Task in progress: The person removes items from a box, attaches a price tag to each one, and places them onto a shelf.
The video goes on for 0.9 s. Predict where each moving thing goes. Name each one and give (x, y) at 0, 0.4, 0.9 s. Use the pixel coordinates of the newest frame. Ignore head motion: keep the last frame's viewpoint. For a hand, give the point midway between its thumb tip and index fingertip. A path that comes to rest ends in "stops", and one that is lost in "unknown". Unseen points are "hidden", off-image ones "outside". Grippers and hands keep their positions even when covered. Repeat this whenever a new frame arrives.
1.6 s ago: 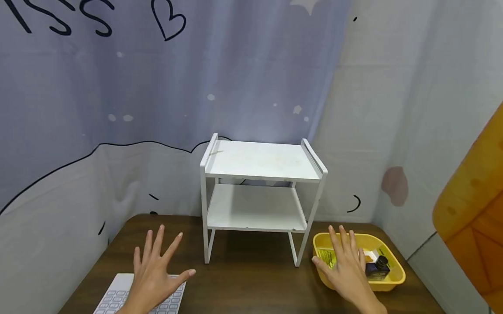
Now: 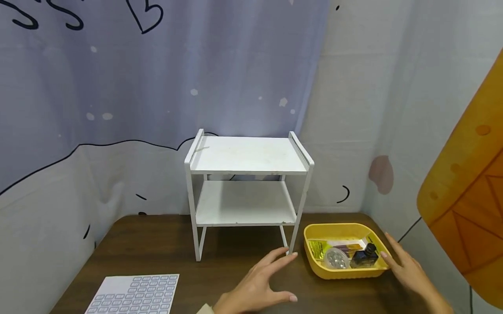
left hand: (294, 272) (326, 264) (340, 251)

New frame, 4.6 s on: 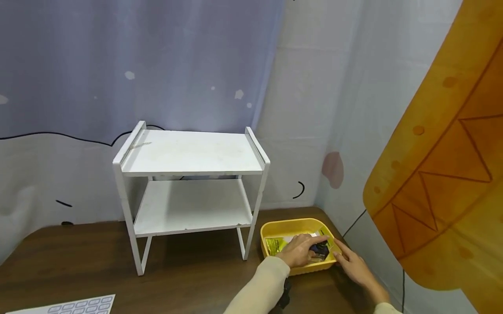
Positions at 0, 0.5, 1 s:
left hand: (317, 244) (319, 232) (323, 236)

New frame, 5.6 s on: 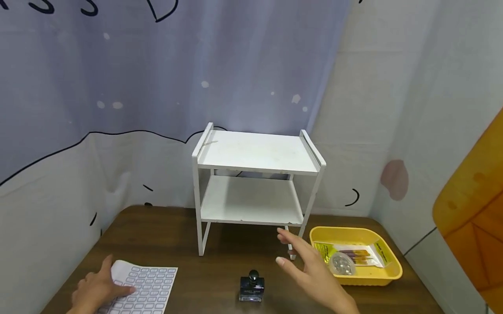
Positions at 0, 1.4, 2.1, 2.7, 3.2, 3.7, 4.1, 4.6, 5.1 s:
sheet of blue-bordered price labels: (138, 290) (207, 273) (228, 277) (233, 280) (237, 280) (240, 284) (241, 288) (244, 291) (250, 292)
left hand: (122, 274) (186, 240) (208, 246) (209, 245) (214, 260) (220, 262) (222, 254) (228, 266) (232, 266)
right hand: (274, 241) (240, 256) (249, 260) (258, 261) (264, 262) (266, 260) (261, 260) (250, 265) (247, 265)

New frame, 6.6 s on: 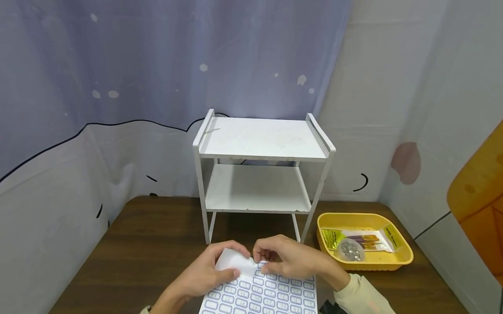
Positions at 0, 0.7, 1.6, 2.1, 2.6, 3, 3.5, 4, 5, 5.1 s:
sheet of blue-bordered price labels: (259, 290) (259, 287) (262, 282) (264, 285) (263, 284) (263, 284) (261, 284) (257, 283) (214, 283) (208, 282)
small blue-bordered price sticker: hidden hidden (261, 256) (262, 257) (261, 258) (261, 258) (265, 257) (267, 257) (282, 242) (282, 243)
left hand: (243, 264) (241, 260) (240, 255) (243, 259) (242, 258) (242, 257) (241, 257) (237, 256) (195, 256) (188, 256)
right hand: (257, 266) (257, 260) (254, 255) (256, 259) (255, 257) (257, 258) (261, 259) (263, 257) (279, 240) (279, 242)

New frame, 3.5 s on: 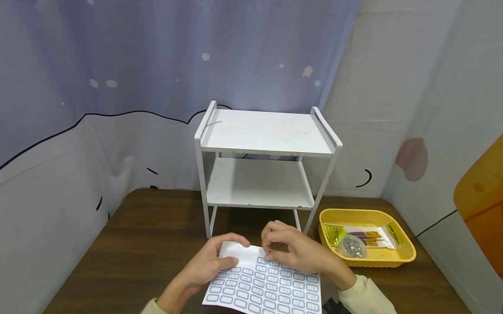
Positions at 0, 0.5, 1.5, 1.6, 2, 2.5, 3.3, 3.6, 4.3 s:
sheet of blue-bordered price labels: (263, 281) (259, 281) (216, 279) (209, 277) (179, 276) (174, 282) stops
small blue-bordered price sticker: (267, 253) (269, 254) (285, 238) (284, 239) (288, 247) (289, 250) (289, 251) (292, 250) (294, 250)
left hand: (242, 252) (239, 251) (196, 250) (188, 250) (163, 257) (151, 260) (185, 236) (235, 253) (258, 260)
right hand: (263, 255) (265, 253) (281, 236) (282, 238) (284, 248) (285, 251) (285, 252) (287, 250) (289, 247)

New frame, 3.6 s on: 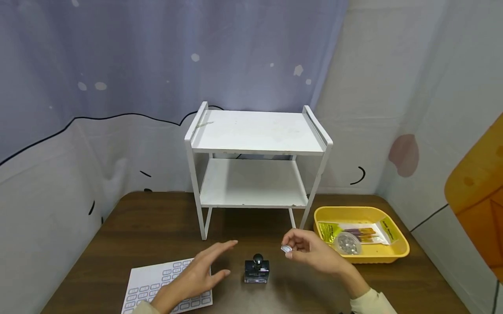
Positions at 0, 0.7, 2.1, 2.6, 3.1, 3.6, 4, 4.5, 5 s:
small blue-bordered price sticker: (286, 249) (289, 249) (278, 256) (277, 257) (268, 261) (265, 263) stops
left hand: (230, 254) (253, 260) (253, 249) (253, 250) (256, 249) (258, 252) stops
right hand: (282, 249) (284, 246) (275, 254) (274, 256) (263, 259) stops

